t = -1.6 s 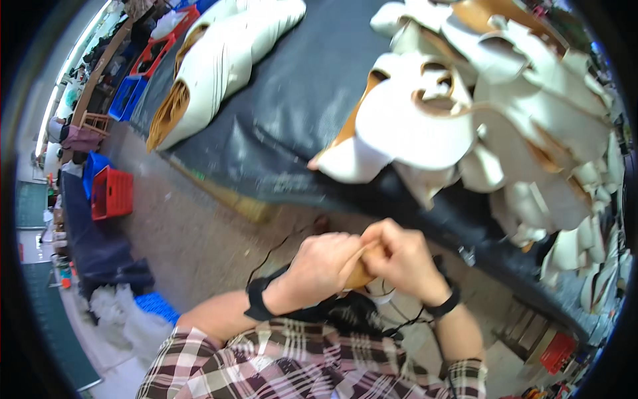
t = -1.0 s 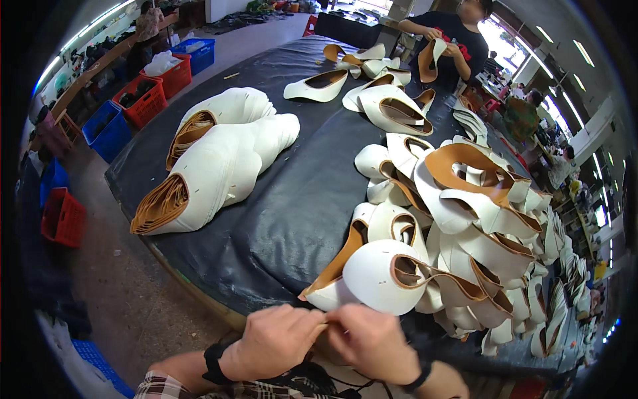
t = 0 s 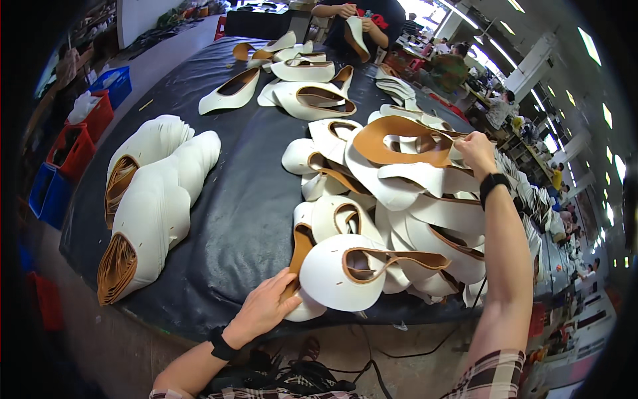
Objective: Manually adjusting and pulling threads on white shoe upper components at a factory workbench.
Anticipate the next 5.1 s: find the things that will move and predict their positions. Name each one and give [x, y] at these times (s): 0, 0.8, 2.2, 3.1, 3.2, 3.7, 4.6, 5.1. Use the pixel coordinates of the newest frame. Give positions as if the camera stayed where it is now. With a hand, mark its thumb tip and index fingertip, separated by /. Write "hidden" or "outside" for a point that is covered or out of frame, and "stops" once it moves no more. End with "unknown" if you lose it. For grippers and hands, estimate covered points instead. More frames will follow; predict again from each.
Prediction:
white shoe upper with tan lining: [404, 143] [387, 124] [286, 291] [325, 357] [335, 344] [341, 364] [371, 368] [379, 376]
left hand: [300, 301]/[293, 273] [293, 343]/[269, 328] [303, 387]/[296, 358] [379, 395]/[343, 360] [381, 396]/[346, 354] [324, 367]/[341, 351] [369, 357]/[370, 353] [383, 363]/[383, 361]
right hand: [454, 144]/[459, 147] [428, 151]/[429, 152] [344, 362]/[348, 328] [359, 371]/[358, 349] [352, 382]/[358, 361] [380, 363]/[380, 342] [377, 361]/[377, 357] [394, 363]/[393, 358]

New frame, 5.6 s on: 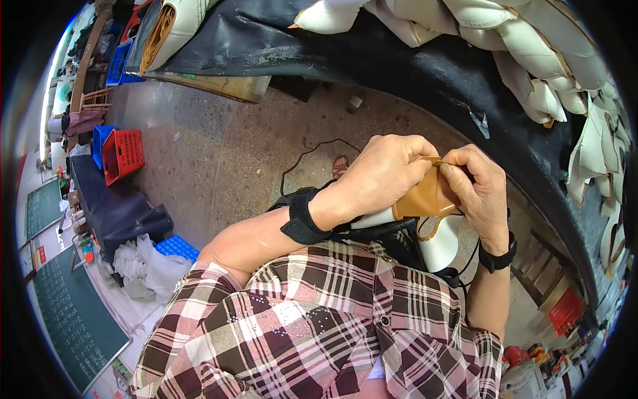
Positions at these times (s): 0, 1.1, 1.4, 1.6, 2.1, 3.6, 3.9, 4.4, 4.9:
white shoe upper with tan lining: [427, 199] [420, 201] [422, 202] [423, 199] [433, 199] [425, 180] [425, 181] [426, 179] [421, 191]
left hand: [427, 161]/[428, 159] [416, 163]/[423, 160] [419, 163]/[423, 160] [420, 159]/[422, 159] [428, 160]/[430, 159] [416, 143]/[415, 143] [415, 139]/[415, 142] [420, 142]/[418, 141] [411, 147]/[405, 151]
right hand: [446, 167]/[448, 163] [435, 167]/[436, 162] [436, 165]/[437, 160] [437, 164]/[440, 161] [443, 165]/[451, 164] [430, 151]/[441, 148] [429, 153]/[438, 151] [430, 149]/[440, 147] [422, 152]/[431, 150]

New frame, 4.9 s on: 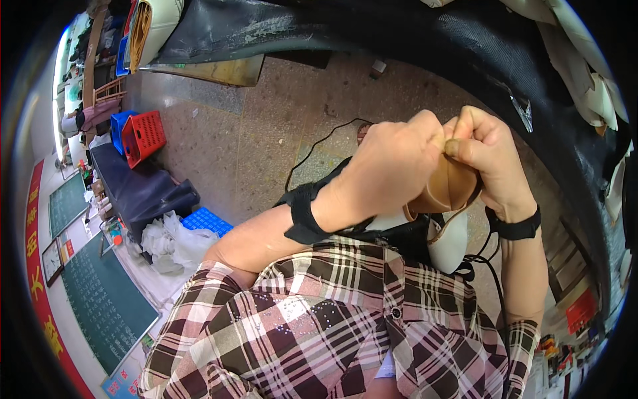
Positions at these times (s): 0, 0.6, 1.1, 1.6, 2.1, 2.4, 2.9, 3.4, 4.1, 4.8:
white shoe upper with tan lining: [444, 195] [430, 196] [431, 198] [448, 185] [471, 184] [475, 181] [450, 107] [390, 71] hidden hidden
left hand: [434, 138]/[427, 142] [428, 149]/[423, 151] [429, 152]/[424, 159] [451, 143]/[443, 145] [474, 139]/[471, 148] [480, 142]/[478, 150] [439, 39]/[439, 54] [345, 4]/[339, 9] unknown
right hand: [448, 145]/[459, 144] [440, 157]/[453, 150] [441, 163]/[452, 153] [465, 146]/[466, 126] [487, 143]/[496, 132] [495, 159]/[499, 129] [457, 45]/[468, 21] [385, 37]/outside unknown

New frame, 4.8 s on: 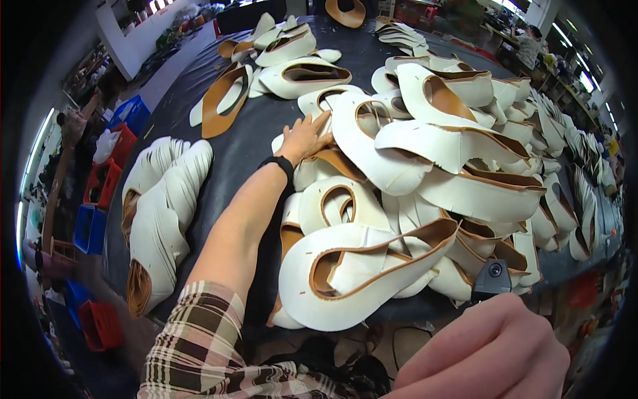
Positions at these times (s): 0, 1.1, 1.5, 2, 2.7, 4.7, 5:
white shoe upper with tan lining: [354, 269] [453, 253] [520, 243] [518, 263] [495, 269] stops
heap of white shoe uppers: [419, 180] [480, 177] [520, 181] [528, 183] [522, 230] stops
left hand: [333, 137]/[328, 114] [431, 181]/[426, 168] [484, 181]/[476, 171] [480, 195]/[467, 191] [437, 265]/[432, 252] [388, 334]/[398, 306] [400, 325]/[414, 300]
right hand: outside [461, 256]/[452, 246] [520, 243]/[517, 238] [521, 263]/[515, 251] [542, 278]/[546, 256] unknown

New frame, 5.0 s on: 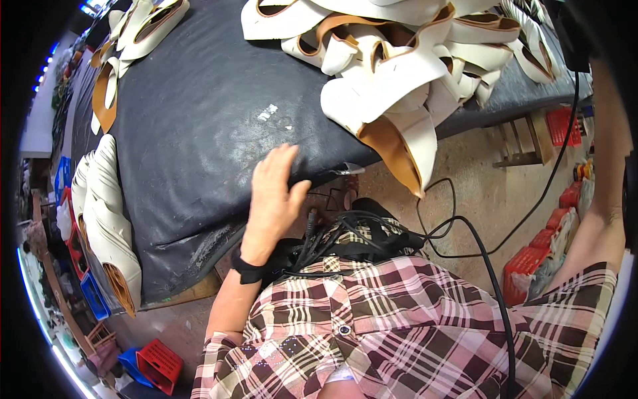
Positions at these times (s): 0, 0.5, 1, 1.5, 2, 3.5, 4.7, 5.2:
white shoe upper with tan lining: hidden outside [302, 190] [358, 256] [357, 254] [384, 262] [371, 260] [376, 258]
left hand: [300, 184]/[291, 148] [241, 203]/[225, 171] [343, 228]/[242, 294] [326, 195]/[325, 178] [328, 209]/[332, 202] [344, 224]/[345, 214] [332, 223]/[335, 217] [336, 220]/[337, 216]

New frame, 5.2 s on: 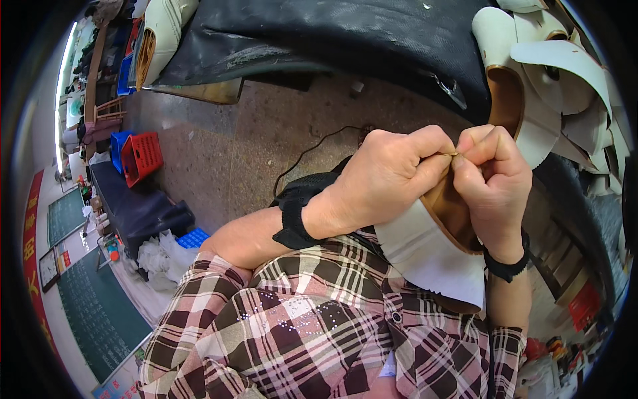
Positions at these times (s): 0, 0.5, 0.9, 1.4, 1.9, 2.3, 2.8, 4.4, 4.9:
white shoe upper with tan lining: [439, 234] [438, 228] [435, 224] [449, 228] [464, 237] [470, 240] [459, 159] hidden hidden
white shoe upper with tan lining: [563, 62] [563, 62] [563, 62] [563, 62] [563, 62] [563, 62] [563, 62] hidden [409, 17]
left hand: [440, 159]/[443, 156] [441, 149]/[438, 153] [435, 148]/[430, 156] [452, 163]/[445, 171] [470, 171]/[465, 167] [473, 172]/[469, 171] [468, 60]/[466, 55] unknown
right hand: [457, 156]/[468, 163] [453, 151]/[469, 143] [449, 163]/[455, 149] [463, 172]/[462, 149] [480, 180]/[485, 162] [486, 172]/[493, 163] [497, 121]/[531, 79] [505, 120]/[518, 82] [483, 67]/[494, 54]

